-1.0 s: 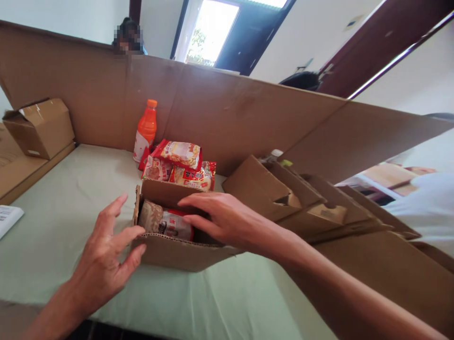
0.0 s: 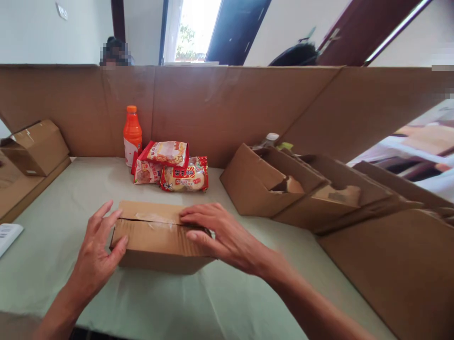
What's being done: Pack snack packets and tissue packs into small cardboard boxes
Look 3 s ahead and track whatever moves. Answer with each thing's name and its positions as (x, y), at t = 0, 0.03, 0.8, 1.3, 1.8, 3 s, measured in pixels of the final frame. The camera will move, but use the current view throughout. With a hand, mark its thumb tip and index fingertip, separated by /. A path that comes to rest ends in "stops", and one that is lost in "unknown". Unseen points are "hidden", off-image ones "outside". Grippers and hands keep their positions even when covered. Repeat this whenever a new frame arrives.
small cardboard box with clear tape: (163, 238) (164, 237) (156, 251) (157, 249) (83, 213) (24, 169)
left hand: (121, 233)/(123, 211) (121, 233)/(125, 211) (132, 270)/(137, 232) (132, 276)/(139, 245) (56, 244)/(55, 219) (67, 208)/(61, 193)
right hand: (185, 229)/(178, 221) (186, 233)/(178, 221) (196, 233)/(183, 228) (193, 230)/(182, 227) (134, 190)/(132, 174) (133, 234)/(126, 232)

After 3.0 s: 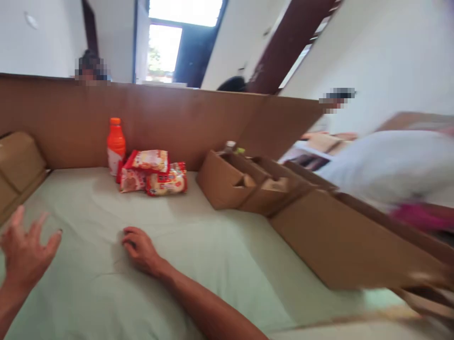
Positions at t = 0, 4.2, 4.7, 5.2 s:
small brown cardboard box: (223, 182) (178, 246) (174, 238) (172, 234)
red snack packet with food picture: (149, 161) hidden (167, 237) (157, 241)
left hand: (58, 227)/(50, 211) (132, 261)/(145, 259) (127, 259)/(140, 255) (131, 257)/(143, 258)

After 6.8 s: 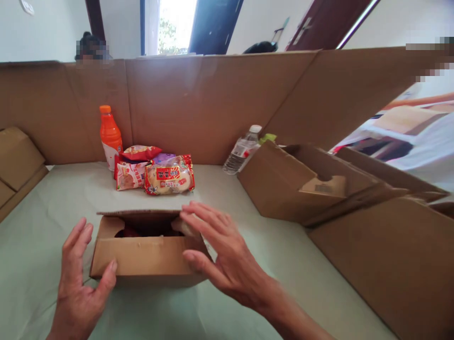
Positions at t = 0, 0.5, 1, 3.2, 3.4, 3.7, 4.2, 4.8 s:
small brown cardboard box: (148, 250) (146, 255) (74, 246) (33, 172) stops
plain oblong cardboard box: (394, 264) hidden hidden hidden (348, 294) (121, 307) (132, 316) (121, 265)
left hand: (109, 256)/(92, 225) (117, 276)/(122, 245) (63, 273)/(57, 251) unknown
right hand: (190, 250)/(184, 219) (190, 263)/(173, 244) (134, 214)/(127, 206) unknown

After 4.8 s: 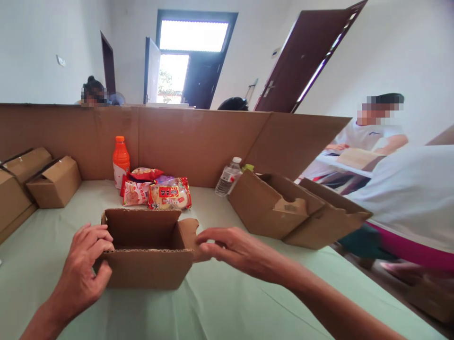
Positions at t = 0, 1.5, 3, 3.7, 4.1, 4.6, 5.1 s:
red rice cracker packet: (170, 195) (135, 231) (136, 232) (136, 232) hidden hidden hidden
left hand: (102, 255)/(113, 256) (103, 263)/(120, 252) (111, 259)/(113, 255) (114, 249)/(115, 229) (115, 250)/(110, 226) (119, 255)/(125, 235) (119, 285)/(125, 247)
right hand: (200, 242)/(200, 254) (164, 235)/(167, 244) (181, 255)/(177, 234) (176, 246)/(176, 220) (167, 240)/(161, 220) (169, 244)/(161, 233) (172, 244)/(161, 234)

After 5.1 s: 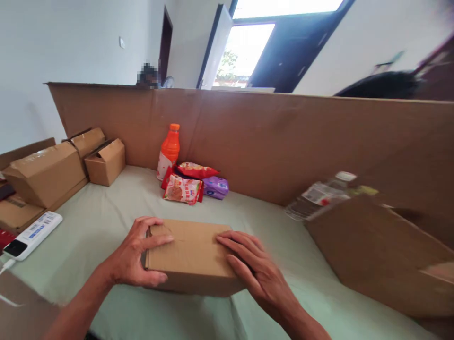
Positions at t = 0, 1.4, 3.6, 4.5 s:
plain oblong cardboard box: (195, 257) (84, 190) (84, 185) (84, 185)
cardboard box with torn flaps: (379, 247) (379, 247) (400, 236) (219, 251)
left hand: (161, 276)/(172, 239) (72, 194)/(64, 183) (221, 315)/(227, 284) (174, 263)/(163, 207)
right hand: (230, 255)/(214, 239) (175, 248)/(170, 240) (391, 230)/(379, 217) (279, 291)/(257, 278)

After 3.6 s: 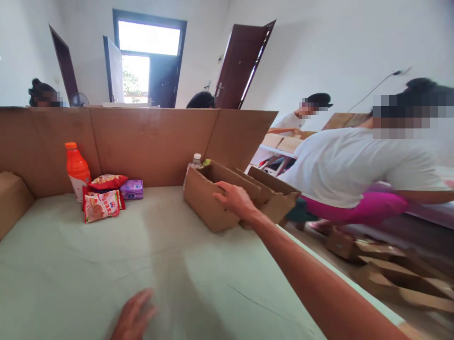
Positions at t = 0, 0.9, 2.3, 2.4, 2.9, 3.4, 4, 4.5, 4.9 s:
cardboard box with torn flaps: (216, 198) (82, 292) (105, 273) (104, 274) (100, 276) (82, 294) (69, 315) (67, 312) (70, 307)
flat red snack packet: (108, 182) (108, 182) (177, 255) (179, 261) (184, 266) (201, 221) (112, 249) (113, 268) (113, 269)
left hand: (150, 336)/(147, 298) (77, 323)/(69, 252) (78, 309)/(64, 253) unknown
right hand: (215, 195)/(211, 189) (141, 301)/(133, 294) (201, 285)/(195, 267) (211, 286)/(202, 262) (172, 260)/(178, 260) (201, 226)/(226, 240) (126, 258)/(135, 262) (142, 263)/(136, 277) (134, 266)/(136, 282)

